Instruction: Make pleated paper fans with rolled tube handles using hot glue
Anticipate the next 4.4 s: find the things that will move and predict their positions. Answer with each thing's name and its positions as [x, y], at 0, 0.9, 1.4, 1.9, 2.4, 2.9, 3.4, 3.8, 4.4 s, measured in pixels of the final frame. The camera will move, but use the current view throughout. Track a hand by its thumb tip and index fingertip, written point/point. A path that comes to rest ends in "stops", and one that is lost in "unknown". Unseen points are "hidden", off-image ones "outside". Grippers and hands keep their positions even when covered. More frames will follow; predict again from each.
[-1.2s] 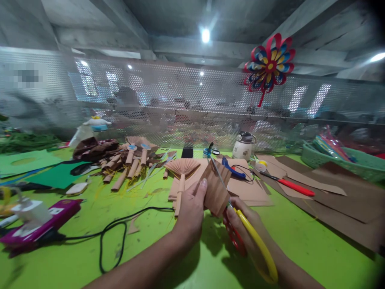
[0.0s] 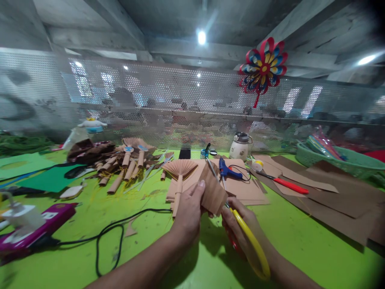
scissors with yellow and red handles: [232, 210] [234, 210] [256, 186] [284, 196] stops
short creased brown paper piece: [211, 192] [214, 193] [222, 211] [223, 228] [226, 241] stops
small brown paper offcut: [216, 173] hidden hidden [209, 196] [209, 196] [220, 193] hidden hidden hidden
long accordion-pleated brown paper: hidden hidden [232, 195] [232, 195] [232, 195] [232, 195] [232, 195] [224, 196] [223, 200]
left hand: [209, 182]/[214, 187] [213, 186]/[218, 196] [223, 205]/[225, 206] [222, 225]/[224, 217] [202, 186]/[202, 183] [206, 188]/[204, 184] [215, 196]/[214, 194] [216, 200]/[216, 199] [225, 202]/[220, 201]
right hand: [221, 207]/[218, 209] [225, 204]/[219, 209] [246, 182]/[243, 185] [279, 199]/[279, 190] [226, 190]/[223, 187] [226, 193]/[220, 189] [276, 216]/[262, 213] [228, 198]/[228, 200] [224, 204]/[226, 210]

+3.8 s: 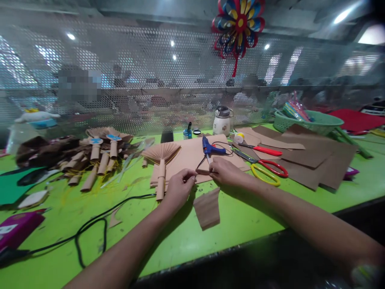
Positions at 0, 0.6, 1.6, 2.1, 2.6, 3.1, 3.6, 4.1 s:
long accordion-pleated brown paper: [205, 172] [200, 176] [209, 185] [210, 182] [201, 175] [198, 175] [194, 172] [195, 172]
left hand: [198, 177]/[198, 176] [205, 178]/[201, 178] [208, 179]/[204, 178] [205, 177]/[200, 183] [194, 168]/[190, 173] [191, 166]/[187, 173] stops
right hand: [210, 174]/[211, 175] [204, 179]/[207, 184] [208, 178]/[210, 183] [214, 157]/[215, 164] [203, 183]/[204, 184] [204, 186]/[208, 186] [206, 186]/[207, 186] [205, 179]/[207, 184]

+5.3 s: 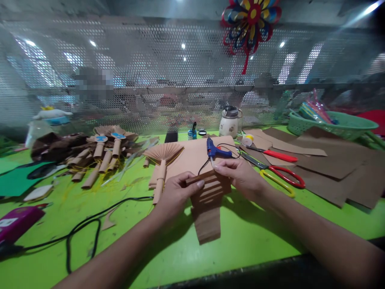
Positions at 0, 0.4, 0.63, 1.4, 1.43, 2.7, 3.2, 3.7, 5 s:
long accordion-pleated brown paper: [209, 189] [211, 192] [213, 193] [209, 186] [209, 186] [205, 181] [205, 170] [205, 186] [206, 185]
left hand: [206, 183]/[201, 189] [206, 181]/[207, 180] [206, 180]/[204, 185] [199, 177]/[200, 173] [199, 177]/[200, 172] [199, 181]/[203, 173] [216, 201]/[221, 182] [201, 180]/[203, 169] [200, 174]/[200, 179]
right hand: [215, 169]/[218, 174] [213, 171]/[218, 176] [212, 170]/[218, 176] [212, 170]/[210, 164] [212, 170]/[210, 163] [209, 169]/[211, 184] [209, 171]/[212, 183] [211, 185]/[214, 193] [215, 172]/[218, 175]

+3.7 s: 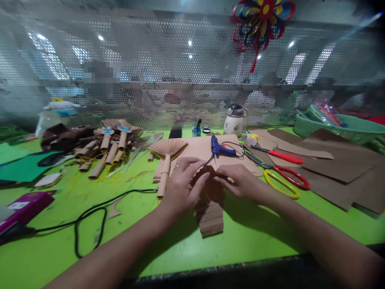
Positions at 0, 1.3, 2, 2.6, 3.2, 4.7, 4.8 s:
long accordion-pleated brown paper: [209, 181] [211, 180] [213, 182] [213, 186] [211, 175] [217, 173] [217, 172]
left hand: [205, 175]/[208, 164] [205, 169]/[204, 174] [207, 174]/[206, 174] [207, 176]/[208, 178] [204, 172]/[204, 176] [209, 179]/[209, 182] [208, 179]/[209, 182]
right hand: [215, 180]/[218, 189] [220, 168]/[222, 171] [219, 172]/[217, 172] [217, 175]/[214, 177] [218, 178]/[214, 174] [219, 172]/[214, 165] [219, 173]/[213, 166]

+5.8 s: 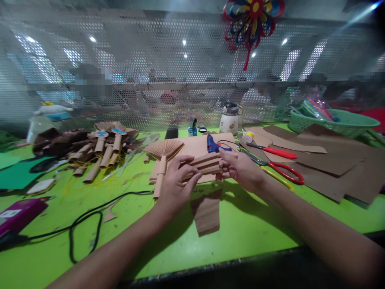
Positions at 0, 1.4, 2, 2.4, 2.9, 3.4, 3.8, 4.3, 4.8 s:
scissors with yellow and red handles: [269, 166] [269, 166] [269, 166] [269, 166] [269, 166] [269, 166] [269, 166] [268, 168] [292, 171]
long accordion-pleated brown paper: [206, 165] [200, 162] [202, 166] [200, 164] [209, 160] [223, 168] [213, 168] [200, 158] [195, 153]
left hand: [199, 174]/[199, 176] [201, 168]/[203, 173] [204, 171]/[207, 173] [207, 172]/[208, 171] [210, 153]/[214, 148] [223, 156]/[225, 156] [211, 158]/[213, 158] [198, 151]/[200, 153] [189, 145]/[195, 149]
right hand: [218, 152]/[213, 163] [204, 184]/[198, 184] [212, 158]/[217, 165] [208, 166]/[209, 163] [212, 172]/[211, 154] [226, 185]/[226, 163] [257, 171]/[251, 169] [268, 173]/[267, 166] [286, 186]/[274, 175]

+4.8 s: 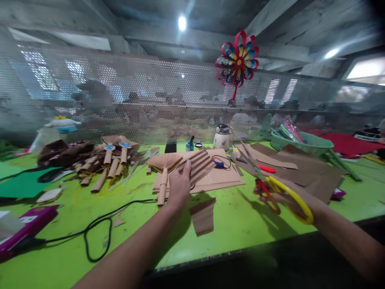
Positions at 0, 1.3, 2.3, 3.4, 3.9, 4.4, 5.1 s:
scissors with yellow and red handles: [266, 181] [217, 203] [218, 208] [215, 211] [215, 208] [220, 207] [221, 208]
long accordion-pleated brown paper: [196, 166] [191, 160] [193, 161] [192, 161] [197, 165] [204, 170] [207, 171]
left hand: [192, 160]/[195, 163] [184, 154]/[189, 152] [184, 155]/[187, 155] [184, 157]/[189, 157] [191, 161]/[195, 165] [201, 166]/[205, 166] [203, 166]/[207, 166]
right hand: [263, 193]/[256, 185] [205, 205]/[205, 198] [208, 210]/[206, 202] [205, 210]/[203, 205] [207, 206]/[203, 202] [213, 203]/[207, 202] [214, 205]/[208, 201]

